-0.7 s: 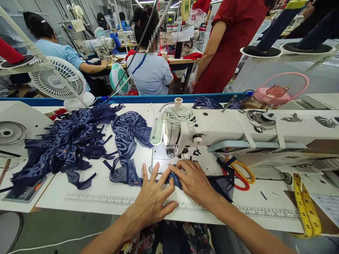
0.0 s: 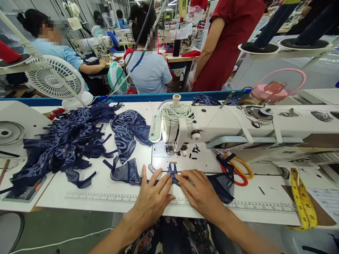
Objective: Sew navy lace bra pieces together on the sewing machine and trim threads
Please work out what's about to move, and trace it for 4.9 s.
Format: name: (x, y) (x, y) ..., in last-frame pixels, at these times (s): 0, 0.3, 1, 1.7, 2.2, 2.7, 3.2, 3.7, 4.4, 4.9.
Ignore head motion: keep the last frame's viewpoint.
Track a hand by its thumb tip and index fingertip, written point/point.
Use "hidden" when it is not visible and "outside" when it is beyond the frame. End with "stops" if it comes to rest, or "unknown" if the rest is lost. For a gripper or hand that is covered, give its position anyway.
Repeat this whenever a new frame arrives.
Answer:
navy lace bra band with mesh wings: (173, 176) (173, 175) (173, 174) (173, 175) (174, 177) (175, 180) (179, 188) (176, 184) (176, 188) (177, 190)
left hand: (173, 192)/(173, 178) (175, 193)/(174, 179) (174, 192)/(174, 179) (168, 182)/(170, 175) (164, 177)/(167, 184) (175, 178)/(174, 186) (183, 189)/(173, 188) (174, 185)/(173, 187) stops
right hand: (183, 182)/(175, 175) (184, 182)/(174, 174) (183, 181)/(174, 173) (183, 180)/(173, 173) (182, 178)/(180, 164) (178, 180)/(176, 168) (178, 188)/(175, 167) (175, 180)/(177, 174) (177, 178)/(174, 178) (176, 176)/(184, 178)

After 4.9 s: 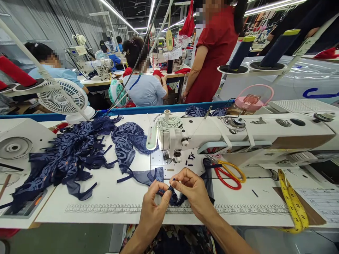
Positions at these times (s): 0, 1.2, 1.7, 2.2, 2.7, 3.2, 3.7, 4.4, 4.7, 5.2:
red and yellow scissors: (228, 172) (210, 202) (196, 205) (205, 202) (193, 196) (189, 200) (188, 200) (189, 203) stops
navy lace bra band with mesh wings: (173, 195) (164, 198) (163, 201) (165, 199) (165, 193) (170, 195) stops
left hand: (168, 189)/(168, 192) (163, 183)/(162, 190) (165, 187)/(163, 192) (164, 186)/(164, 191) (170, 186)/(166, 181) (166, 189)/(162, 180) (163, 187)/(163, 192) (165, 184)/(164, 189) stops
right hand: (172, 181)/(179, 182) (199, 206)/(205, 205) (182, 205)/(201, 206) (190, 204)/(202, 201) (176, 197)/(183, 197) (179, 198)/(186, 198) (180, 199)/(188, 194) (178, 204)/(188, 199) (179, 204)/(187, 201) (179, 202)/(196, 206)

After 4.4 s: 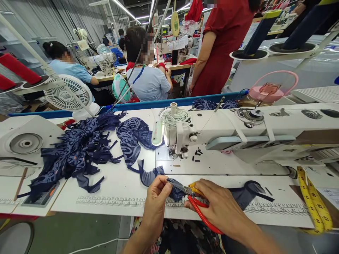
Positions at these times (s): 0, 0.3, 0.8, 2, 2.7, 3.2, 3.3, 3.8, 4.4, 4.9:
red and yellow scissors: (197, 200) (196, 201) (196, 201) (205, 199) (201, 199) (201, 200) (201, 200) (202, 200) (205, 206) (232, 202)
navy lace bra band with mesh wings: (177, 193) (176, 192) (176, 191) (185, 200) (179, 192) (180, 193) (180, 193) (179, 192) (185, 194) (182, 196)
left hand: (172, 181)/(171, 185) (171, 180)/(171, 184) (170, 180)/(170, 185) (183, 188)/(181, 194) (174, 180)/(174, 186) (175, 181)/(174, 185) (175, 181)/(174, 186) (174, 180)/(173, 186) (188, 187)/(188, 190) (189, 193)/(188, 200)
right hand: (185, 200)/(196, 195) (186, 200)/(195, 198) (186, 199)/(204, 204) (188, 194)/(197, 194) (205, 195)/(205, 194) (202, 196)/(203, 196) (203, 196)/(203, 197) (197, 197)/(206, 201) (189, 197)/(198, 200) (224, 203)/(229, 196)

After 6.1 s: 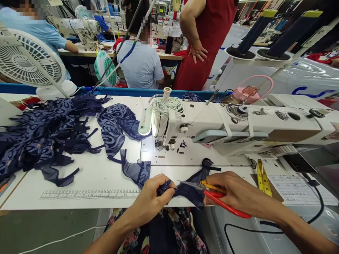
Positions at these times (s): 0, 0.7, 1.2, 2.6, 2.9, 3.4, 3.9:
red and yellow scissors: (212, 174) (212, 157) stops
navy lace bra band with mesh wings: (166, 189) (157, 169) (153, 166) (170, 169) (182, 163) (193, 164) (193, 165)
left hand: (173, 188)/(172, 194) (166, 164)/(164, 167) (131, 171)/(133, 160) (131, 174)/(128, 165) (142, 171)/(139, 160) (154, 163)/(157, 152) (146, 165)/(143, 153)

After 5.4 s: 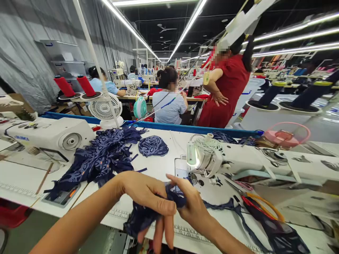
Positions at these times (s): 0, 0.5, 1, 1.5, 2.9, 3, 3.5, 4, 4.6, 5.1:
navy lace bra band with mesh wings: (230, 206) (230, 206) (230, 206) (238, 204) (234, 208) (235, 209) (235, 206) (239, 208) (240, 214) (243, 216)
joined pair of navy lace bra cups: (156, 206) (168, 198) (166, 194) (161, 189) (162, 192) (163, 192) (163, 184) (163, 184) (163, 184) (163, 180)
left hand: (178, 205)/(163, 247) (163, 196)/(164, 188) (186, 195)/(195, 201) (186, 184)/(184, 187) (192, 196)/(193, 186) (196, 202)/(196, 188) (192, 193)/(194, 185) (192, 191)/(194, 183) (193, 193)/(195, 185) (193, 210)/(189, 202)
right hand: (178, 194)/(172, 175) (209, 217)/(203, 212) (205, 203)/(202, 202) (209, 199)/(195, 193) (199, 195)/(192, 184) (199, 194)/(193, 182) (203, 190)/(197, 185) (210, 188)/(205, 186) (214, 187)/(207, 182) (228, 216)/(228, 204)

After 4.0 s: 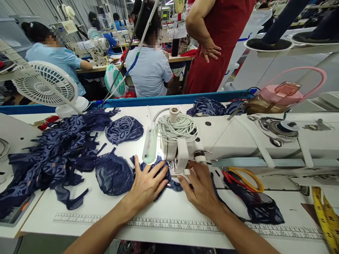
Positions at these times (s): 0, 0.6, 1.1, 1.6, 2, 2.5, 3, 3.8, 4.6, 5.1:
red and yellow scissors: (242, 181) (242, 181) (242, 181) (242, 181) (234, 190) (249, 186) (259, 190) stops
navy lace bra band with mesh wings: (215, 190) (215, 198) (219, 195) (210, 215) (201, 235) (199, 239) (201, 233) (195, 222) (181, 207) (179, 208)
joined pair of navy lace bra cups: (134, 174) (134, 176) (132, 172) (132, 173) (132, 174) (130, 175) (132, 171) (137, 168) (137, 166) (141, 168)
left hand: (165, 179)/(168, 168) (165, 181)/(169, 170) (164, 201)/(161, 191) (151, 191)/(158, 188) (152, 191)/(158, 187) (152, 193)/(160, 188) (150, 179)/(162, 179) (157, 177)/(168, 173) (159, 174)/(166, 171) (164, 178)/(169, 175)
right hand: (183, 174)/(179, 171) (188, 172)/(181, 166) (202, 201)/(204, 186) unknown

